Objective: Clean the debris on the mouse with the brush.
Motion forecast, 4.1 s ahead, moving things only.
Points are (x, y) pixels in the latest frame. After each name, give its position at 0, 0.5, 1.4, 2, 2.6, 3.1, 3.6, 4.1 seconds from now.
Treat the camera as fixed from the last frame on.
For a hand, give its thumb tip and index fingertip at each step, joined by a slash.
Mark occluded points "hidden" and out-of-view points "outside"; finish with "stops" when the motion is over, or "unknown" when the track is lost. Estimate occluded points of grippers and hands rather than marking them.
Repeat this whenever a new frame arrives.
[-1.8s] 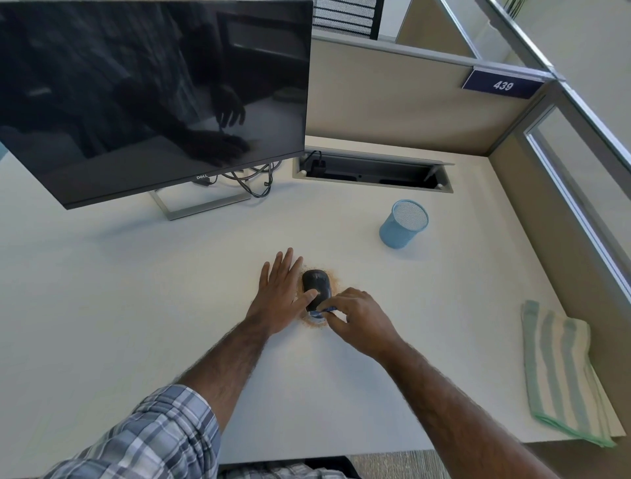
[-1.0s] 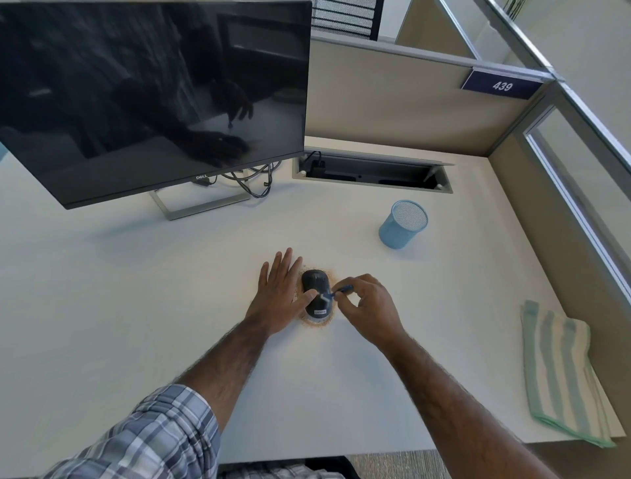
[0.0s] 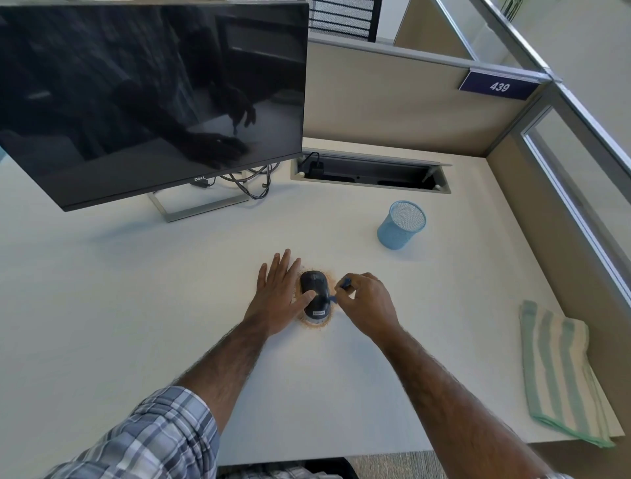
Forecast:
small blue brush: (340, 290) (335, 281) (335, 271) (327, 267) (323, 267) (320, 263) (316, 262) (323, 258)
right hand: (342, 289)/(340, 293) (339, 280)/(332, 277) (335, 269)/(329, 267) (329, 266)/(324, 264) (327, 264)/(321, 263) (323, 264)/(317, 263) (318, 263)/(314, 261) (326, 257)/(321, 258)

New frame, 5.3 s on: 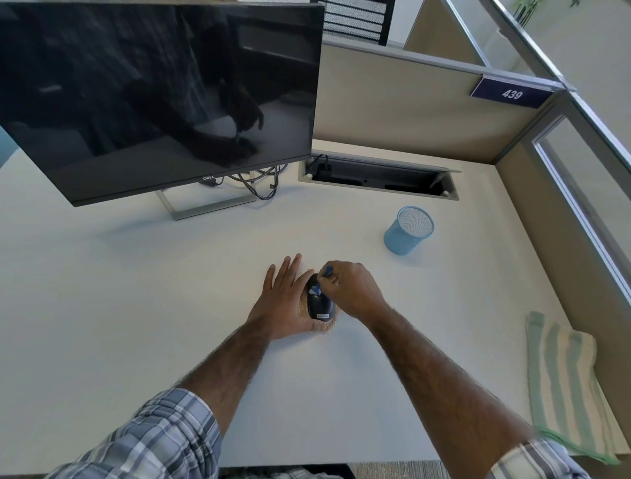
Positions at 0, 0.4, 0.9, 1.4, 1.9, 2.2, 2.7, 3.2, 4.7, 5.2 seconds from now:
small blue brush: (321, 281) (319, 293) (337, 308) (337, 290) (338, 278) (339, 276) (341, 271) (338, 271) (332, 264) (336, 266)
right hand: (323, 283)/(323, 286) (321, 296)/(319, 296) (339, 311)/(331, 308) (340, 294)/(335, 291) (340, 281)/(335, 280) (341, 278)/(336, 278) (344, 272)/(338, 271) (341, 269)/(335, 269) (334, 264)/(329, 263) (337, 266)/(331, 266)

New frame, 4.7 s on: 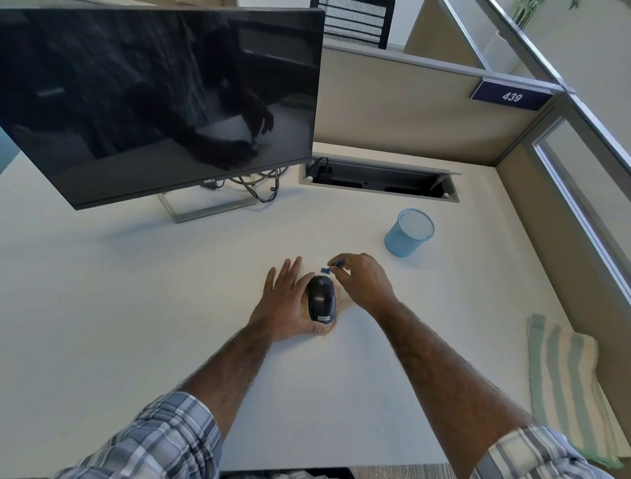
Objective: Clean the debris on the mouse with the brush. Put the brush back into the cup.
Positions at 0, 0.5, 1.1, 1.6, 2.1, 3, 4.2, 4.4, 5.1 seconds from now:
small blue brush: (333, 267) (337, 269) (337, 270) (337, 274) (335, 293) (389, 277) (416, 215) (412, 220) (410, 222)
left hand: (328, 325)/(312, 271) (326, 326)/(311, 272) (327, 327)/(312, 272) (327, 326)/(312, 272) (328, 327)/(312, 272) (358, 281)/(342, 247) (413, 273)/(383, 246) stops
right hand: (334, 266)/(330, 266) (338, 268)/(332, 269) (341, 271)/(336, 271) (335, 279)/(332, 279) (336, 300)/(334, 298) (394, 280)/(387, 281) (425, 209)/(426, 207) (420, 214)/(420, 212) (419, 214)/(419, 213)

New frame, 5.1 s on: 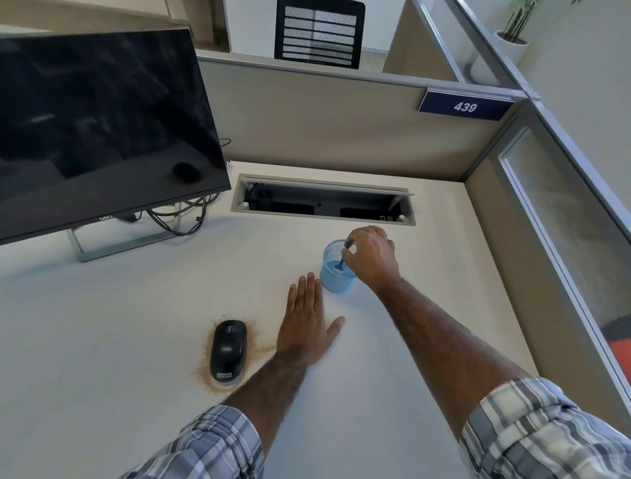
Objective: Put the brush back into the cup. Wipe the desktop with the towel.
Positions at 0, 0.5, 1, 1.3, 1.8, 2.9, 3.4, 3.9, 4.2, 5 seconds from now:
green and cream striped towel: (534, 442) (534, 442) (534, 442) (534, 442) (534, 442) (508, 460) (501, 450) (403, 389) (356, 376) (341, 374)
left hand: (341, 314)/(316, 279) (339, 315)/(313, 282) (346, 350)/(323, 308) (379, 396)/(370, 341) (478, 447)/(473, 395) (490, 431)/(491, 390) (419, 417)/(419, 372) (281, 395)/(260, 322) (238, 410)/(225, 318) (232, 391)/(234, 313)
right hand: (347, 247)/(350, 244) (371, 249)/(371, 243) (384, 344)/(387, 331) (421, 421)/(435, 405) (484, 478)/(513, 459) (478, 464)/(510, 415) (491, 447)/(487, 404) (383, 390)/(384, 355) (326, 372)/(332, 340) (299, 367)/(311, 335)

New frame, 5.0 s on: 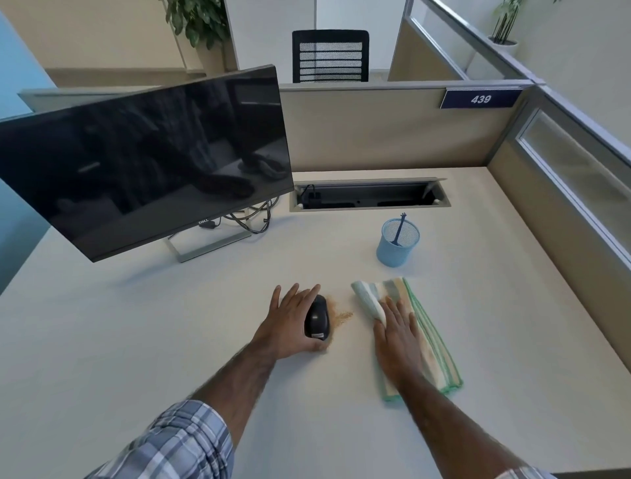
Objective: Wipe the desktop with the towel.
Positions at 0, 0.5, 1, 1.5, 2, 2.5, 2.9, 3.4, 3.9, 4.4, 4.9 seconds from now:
black computer mouse: (317, 317) (311, 308) (278, 292) (258, 292) (255, 293) (278, 280) (310, 285) (316, 293) stops
green and cream striped towel: (409, 338) (406, 333) (361, 309) (336, 310) (327, 312) (316, 342) (319, 360) (322, 365) (323, 364) (317, 370) (320, 384)
left hand: (328, 347)/(317, 285) (321, 334)/(309, 275) (288, 319)/(271, 259) (271, 318)/(250, 258) (268, 321)/(249, 261) (289, 306)/(272, 247) (315, 309)/(311, 253) (323, 317)/(317, 263) (298, 323)/(307, 298) (305, 367)/(308, 333) (327, 433)/(312, 367)
right hand: (381, 322)/(382, 299) (376, 320)/(380, 295) (332, 298)/(326, 278) (307, 294)/(315, 277) (296, 315)/(294, 287) (297, 349)/(280, 320) (300, 370)/(281, 344) (303, 377)/(284, 349) (314, 362)/(298, 340) (334, 396)/(318, 351) (348, 420)/(321, 366)

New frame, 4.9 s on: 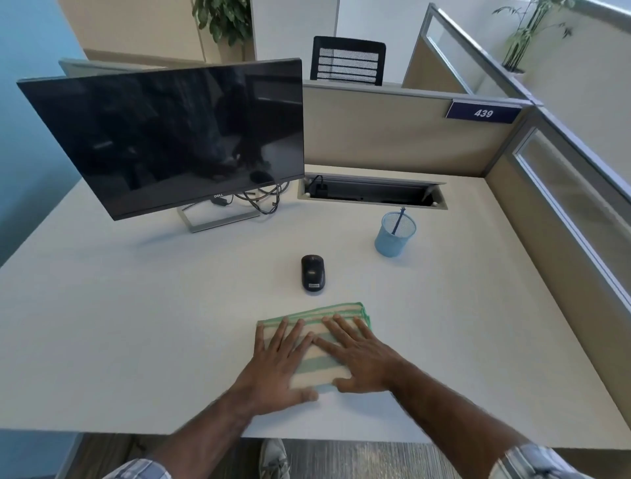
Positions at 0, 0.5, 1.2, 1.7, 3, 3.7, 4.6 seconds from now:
green and cream striped towel: (313, 349) (364, 406) (447, 391) (436, 412) (611, 409) (586, 369) (569, 377)
left hand: (315, 391)/(306, 335) (359, 458)/(357, 391) (435, 408)/(432, 361) (445, 461)/(439, 405) (541, 345)/(550, 348) (524, 310)/(549, 317) (544, 350)/(550, 331)
right hand: (335, 382)/(316, 332) (407, 449)/(371, 395) (504, 399)/(475, 384) (494, 436)/(459, 403) outside (598, 424)/(597, 400) (531, 379)/(559, 363)

